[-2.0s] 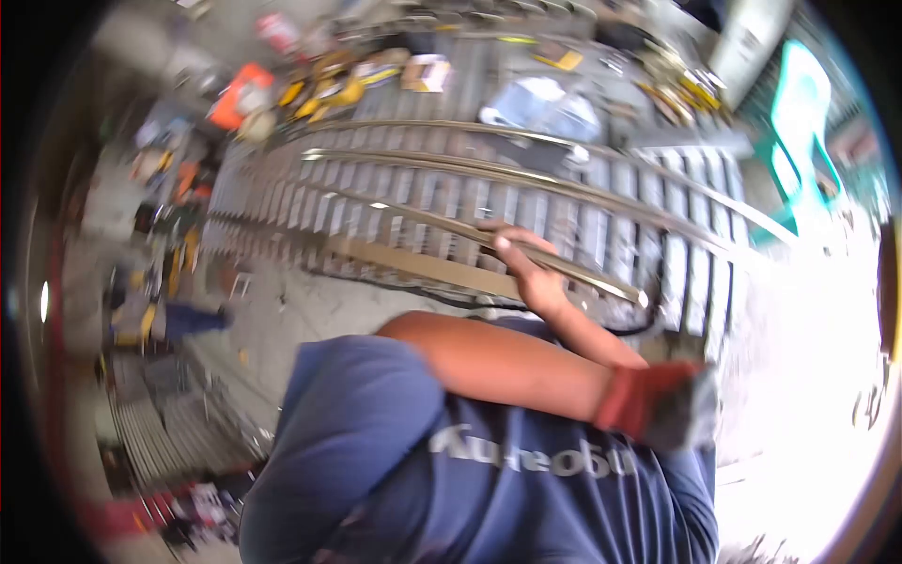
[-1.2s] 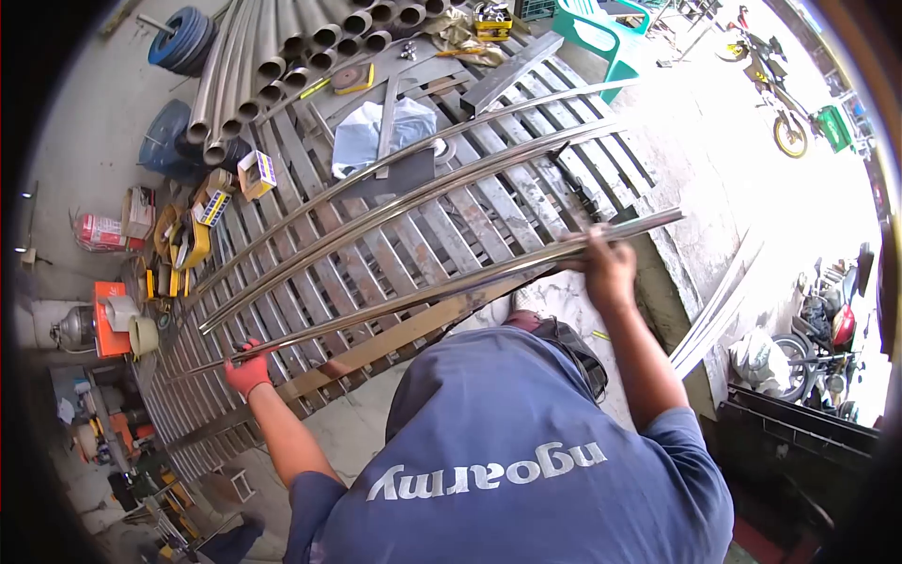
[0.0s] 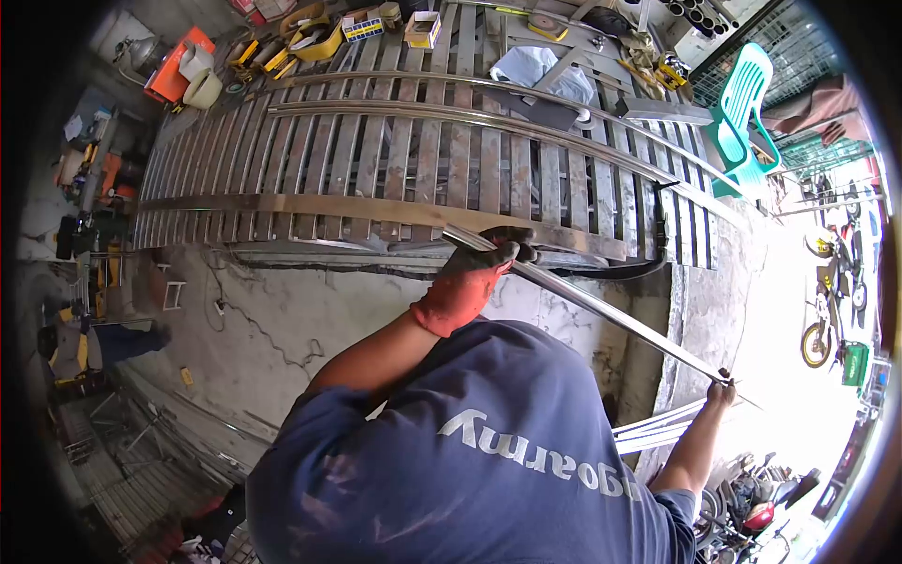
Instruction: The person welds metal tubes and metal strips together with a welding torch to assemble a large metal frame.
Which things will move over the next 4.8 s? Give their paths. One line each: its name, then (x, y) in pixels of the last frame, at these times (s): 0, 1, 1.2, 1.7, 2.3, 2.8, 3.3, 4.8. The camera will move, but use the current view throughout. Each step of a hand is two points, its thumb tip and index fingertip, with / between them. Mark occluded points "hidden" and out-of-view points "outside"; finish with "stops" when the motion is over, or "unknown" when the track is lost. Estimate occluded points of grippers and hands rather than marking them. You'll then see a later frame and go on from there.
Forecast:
long polished steel tube: (606, 312) (716, 299) (556, 133) (428, 267) (370, 199) (321, 192) (317, 194) (339, 172)
left hand: (505, 241)/(524, 237) (494, 340)/(484, 290) (538, 388)/(502, 308) (383, 257)/(393, 252) (250, 165)/(258, 174) (263, 137)/(241, 131) (284, 154)/(269, 142) (316, 337)/(315, 337)
right hand: (731, 377)/(728, 372) (735, 364)/(736, 333) (598, 345)/(616, 335) (567, 322)/(576, 314) (571, 207)/(577, 201) (504, 185)/(510, 179) (509, 198)/(511, 188) (534, 343)/(550, 323)

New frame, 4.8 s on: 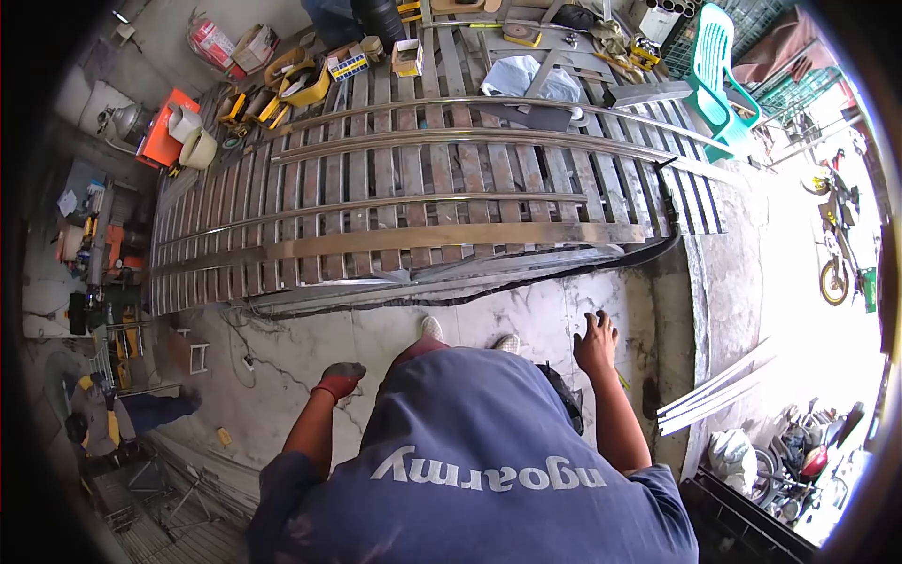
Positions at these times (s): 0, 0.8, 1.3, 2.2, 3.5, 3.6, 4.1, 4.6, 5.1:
left hand: (362, 374)/(359, 374) (305, 314)/(301, 304) (303, 182)/(284, 166) (295, 146)/(277, 141) (298, 153)/(284, 147) (294, 147)/(284, 143) (366, 203)/(356, 170) (420, 233)/(405, 202) (455, 249)/(449, 219)
right hand: (577, 338)/(588, 315) (498, 318)/(509, 291) (491, 241)/(495, 215) (471, 14)/(483, 3) (410, 146)/(409, 114) (420, 196)/(409, 166) (493, 289)/(509, 267) (611, 260)/(615, 234) (628, 229)/(624, 206)

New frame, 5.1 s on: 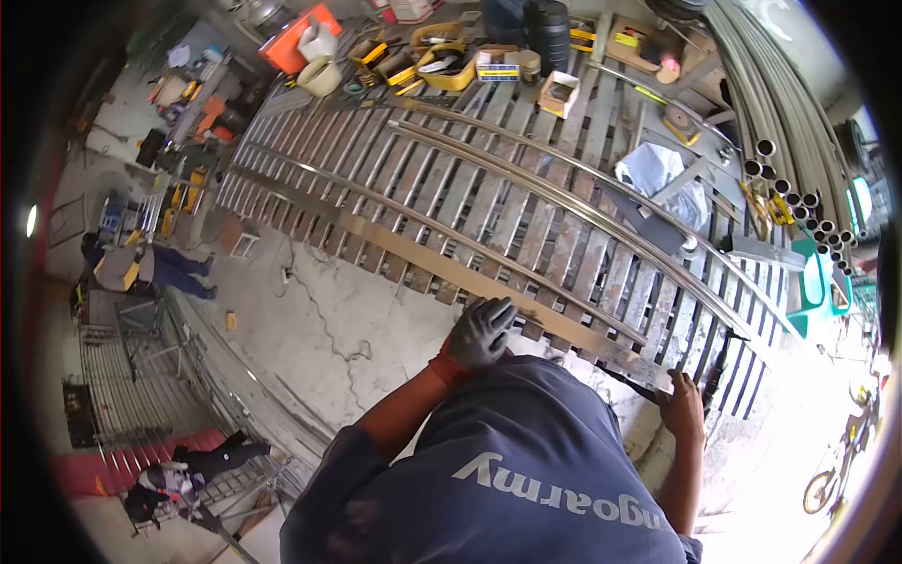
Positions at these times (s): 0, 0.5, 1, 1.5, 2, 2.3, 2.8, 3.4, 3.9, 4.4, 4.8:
small round metal end cap: hidden hidden hidden hidden hidden hidden (730, 154) (742, 180) (637, 306) (532, 336) (531, 350)
small round metal end cap: hidden hidden hidden hidden hidden hidden (732, 152) (740, 178) (632, 309) (525, 337) (522, 353)
left hand: (504, 333)/(514, 305) (466, 257)/(472, 230) (461, 165)/(458, 132) (460, 167)/(461, 134) (511, 256)/(523, 242) (536, 317)/(551, 301) (493, 345)/(499, 321) (481, 357)/(487, 332) (607, 331)/(635, 301) (521, 356)/(533, 336) (521, 362)/(533, 344)
right hand: (661, 395)/(673, 371) (609, 391)/(626, 370) (585, 251)/(594, 230) (577, 288)/(589, 265) (654, 327)/(666, 313) (729, 255)/(728, 249) (720, 153)/(716, 152) (740, 181)/(738, 181) (634, 312)/(640, 296) (525, 338)/(545, 330) (525, 353)/(545, 341)

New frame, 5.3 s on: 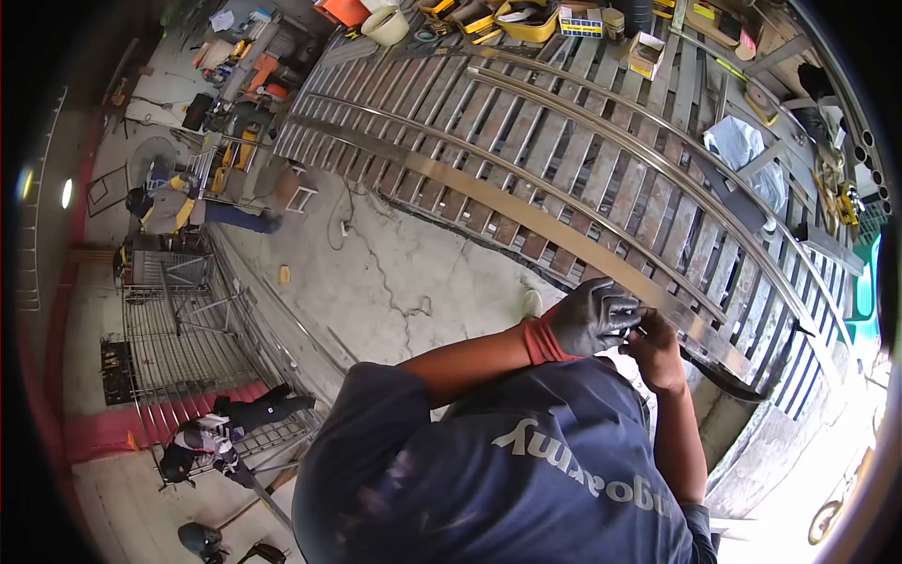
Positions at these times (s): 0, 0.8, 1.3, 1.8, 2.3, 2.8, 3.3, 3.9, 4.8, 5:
small round metal end cap: hidden hidden (606, 320) (619, 339) (679, 374) (726, 332) (743, 299) hidden hidden hidden
small round metal end cap: (630, 327) (612, 322) (601, 319) (612, 337) (673, 372) (701, 341) (658, 339) (699, 367) (722, 330) (719, 307)
left hand: (623, 340)/(638, 316) (581, 294)/(602, 271) (604, 325)/(626, 310) (612, 343)/(634, 332) (674, 379)/(697, 369) (697, 342)/(710, 330) (652, 345)/(668, 330) (694, 371)/(710, 356) (605, 251)/(619, 217) (579, 213)/(582, 179)
right hand: (629, 331)/(630, 313) (591, 284)/(590, 302) (609, 316)/(605, 309) (618, 339)/(609, 342) (677, 374)/(667, 374) (719, 342)/(723, 325) (738, 298)/(741, 293) (693, 376)/(690, 367) (719, 335)/(726, 323) (708, 307)/(721, 299)

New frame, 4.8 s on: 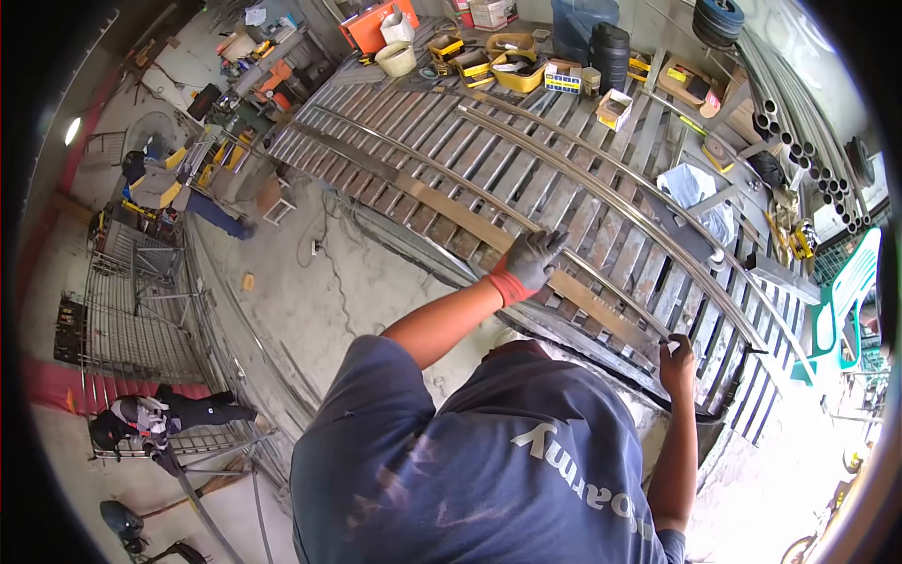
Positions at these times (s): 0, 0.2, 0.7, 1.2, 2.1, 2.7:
long polished steel tube: (482, 196) (479, 193) (466, 201) (497, 232) (527, 254) (523, 242)
small round metal end cap: (668, 343) (666, 326) (656, 331) (672, 353) (684, 368) (677, 337)
left hand: (555, 261)/(568, 229) (535, 237)/(541, 207) (533, 244)/(531, 216) (529, 239)/(527, 232) (662, 341)/(655, 322) (651, 322)/(661, 306)
right hand: (665, 347)/(673, 337) (654, 325)/(668, 320) (633, 352)/(658, 324) (667, 361)/(674, 350) (682, 373)/(686, 366) (675, 339)/(680, 331)

